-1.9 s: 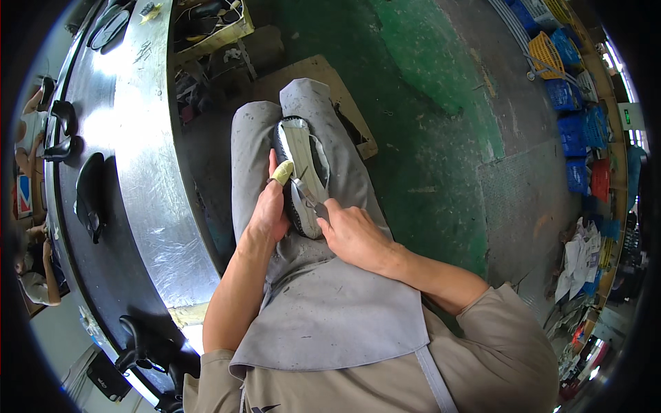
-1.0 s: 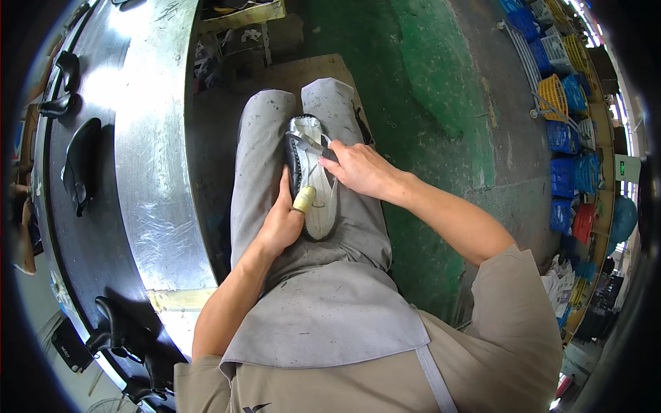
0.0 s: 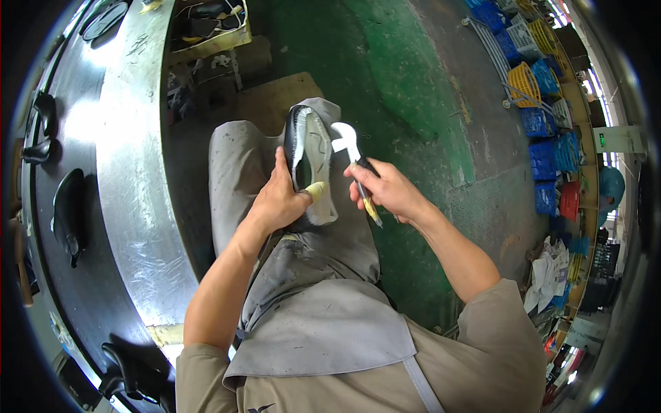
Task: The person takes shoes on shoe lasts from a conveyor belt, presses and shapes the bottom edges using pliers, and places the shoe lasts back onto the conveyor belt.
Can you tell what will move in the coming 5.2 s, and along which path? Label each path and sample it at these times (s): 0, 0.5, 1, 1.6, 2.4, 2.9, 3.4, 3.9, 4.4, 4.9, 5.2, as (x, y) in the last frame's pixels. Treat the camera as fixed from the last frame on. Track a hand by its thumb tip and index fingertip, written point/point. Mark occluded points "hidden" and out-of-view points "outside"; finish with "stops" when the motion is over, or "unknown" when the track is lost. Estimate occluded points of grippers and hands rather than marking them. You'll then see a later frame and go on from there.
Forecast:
metal lasting pliers: (356, 161) (325, 159) (320, 155) (314, 153) (318, 170) (318, 174) (315, 176) (324, 164) (318, 148) (331, 125) (311, 144)
left hand: (304, 189)/(282, 148) (304, 189)/(280, 148) (301, 184)/(274, 148) (300, 186)/(273, 146) (279, 159)/(284, 150) (276, 163)/(281, 150) (291, 158)/(275, 138) (293, 168)/(264, 132) (295, 170)/(280, 124) (295, 173)/(305, 131) (295, 166)/(264, 124)
right hand: (354, 168)/(348, 177) (335, 174)/(342, 165) (321, 165)/(323, 178) (319, 165)/(329, 166) (343, 182)/(349, 176) (325, 186)/(335, 175) (319, 189)/(329, 179) (326, 181)/(332, 171) (321, 161)/(332, 153) (331, 134)/(340, 139) (314, 152)/(321, 142)

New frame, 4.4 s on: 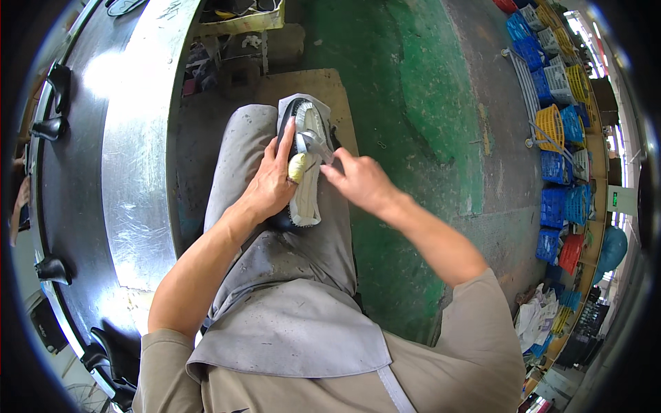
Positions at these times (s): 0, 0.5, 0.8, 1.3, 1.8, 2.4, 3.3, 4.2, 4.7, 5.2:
metal lasting pliers: (324, 153) (341, 132) (317, 148) (336, 184) (310, 184) (320, 188) (337, 164) (333, 168) (314, 156) (321, 158)
black ankle boot on a green last: (304, 165) (302, 165) (302, 164) (291, 158) (290, 159) (300, 157) (296, 154) (301, 151) (302, 148) (300, 161)
left hand: (296, 172)/(289, 121) (297, 175)/(315, 132) (297, 167)/(274, 118) (287, 210)/(258, 165) (280, 200)/(262, 159) (284, 189)/(265, 151) (296, 175)/(260, 140) (300, 163)/(271, 135) (303, 172)/(268, 133) (272, 158)/(278, 143)
right hand: (325, 168)/(338, 160) (340, 142)/(349, 149) (319, 157)/(329, 147) (337, 196)/(345, 199) (322, 200)/(333, 192) (326, 205)/(331, 191) (340, 178)/(346, 180) (334, 180)/(347, 186) (319, 168)/(320, 151) (326, 173)/(335, 172)

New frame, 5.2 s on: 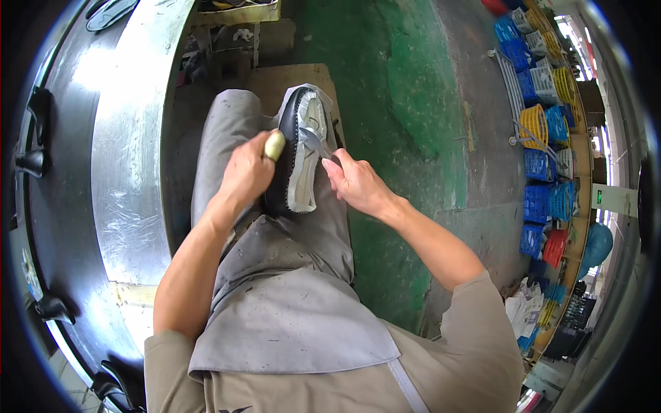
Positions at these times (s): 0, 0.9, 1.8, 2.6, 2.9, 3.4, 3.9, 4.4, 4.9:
metal lasting pliers: (322, 149) (301, 158) hidden (287, 158) (296, 160) (289, 183) (285, 202) (256, 194) (254, 192)
black ankle boot on a green last: (299, 152) (274, 150) (268, 162) (248, 179) (247, 172) (247, 194) (79, 314) (72, 315) (75, 327)
left hand: (270, 149)/(275, 133) (248, 131)/(259, 143) (253, 137)/(259, 98) (240, 159)/(264, 160) (229, 157)/(231, 140) (240, 171)/(231, 144) (78, 313)/(81, 288) (87, 298)/(80, 325) (128, 242)/(109, 232)
right hand: (327, 164)/(335, 163) (310, 179)/(292, 136) (310, 157)/(291, 153) (280, 164)/(281, 169) (283, 164)/(281, 165) (281, 144)/(276, 143) (267, 177)/(262, 181) (253, 191)/(246, 195) (250, 190)/(243, 193)

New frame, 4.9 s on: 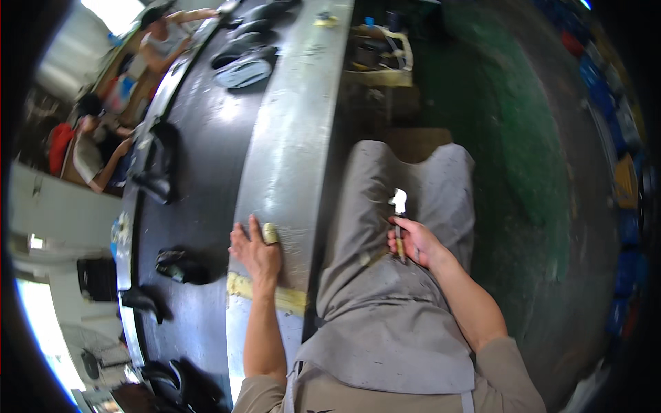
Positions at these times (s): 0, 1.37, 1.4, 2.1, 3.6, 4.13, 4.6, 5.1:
metal lasting pliers: (399, 222) (401, 227) (402, 227) (413, 240) (448, 202) (462, 217) (456, 215) (456, 230)
black ankle boot on a green last: (246, 70) (246, 70) (246, 70) (246, 70) (427, 202) (430, 194) (437, 194) (446, 178)
left hand: (267, 232)/(250, 217) (273, 152)/(265, 122) (271, 144)/(264, 115) (236, 99)/(233, 69) (430, 200)/(402, 159) (432, 179)/(425, 149) (428, 180)/(429, 156) (395, 184)/(399, 180)
right hand: (396, 219)/(388, 221) (396, 223)/(394, 229) (397, 223)/(394, 229) (405, 235)/(400, 240) (442, 213)/(442, 204) (465, 210)/(452, 214) (457, 215)/(459, 220) (455, 228)/(462, 212)

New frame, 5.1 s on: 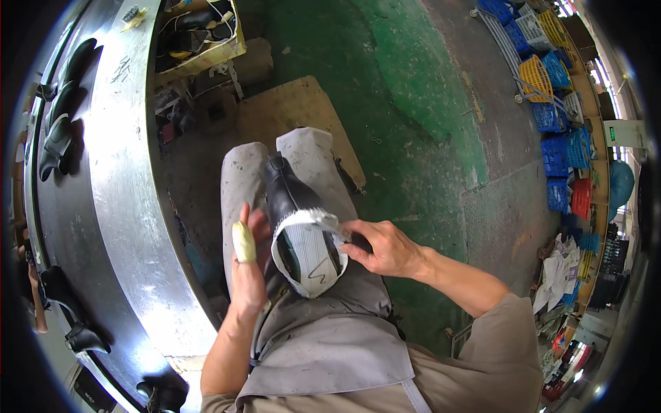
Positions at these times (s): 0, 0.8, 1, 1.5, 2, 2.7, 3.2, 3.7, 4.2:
metal lasting pliers: (346, 236) (327, 279) (327, 279) (327, 279) (327, 279) (327, 279) (327, 279) (414, 264) (397, 179)
black ankle boot on a green last: (303, 229) (290, 200) (288, 198) (268, 215) (296, 222) (311, 229) (281, 206) (293, 220) (299, 222)
left hand: (248, 227)/(255, 205) (254, 175)/(285, 175) (257, 172)/(283, 174) (238, 190)/(266, 193) (271, 206)/(256, 180) (299, 190)/(262, 182) (265, 168)/(280, 167) (301, 194)/(283, 158) (274, 197)/(278, 152)
right hand: (342, 251)/(344, 228) (305, 187)/(280, 196) (303, 179)/(278, 187) (306, 227)/(296, 201) (327, 262)/(327, 236) (346, 291)/(358, 281) (362, 277)/(356, 256) (429, 273)/(397, 262) (410, 202)/(374, 210)

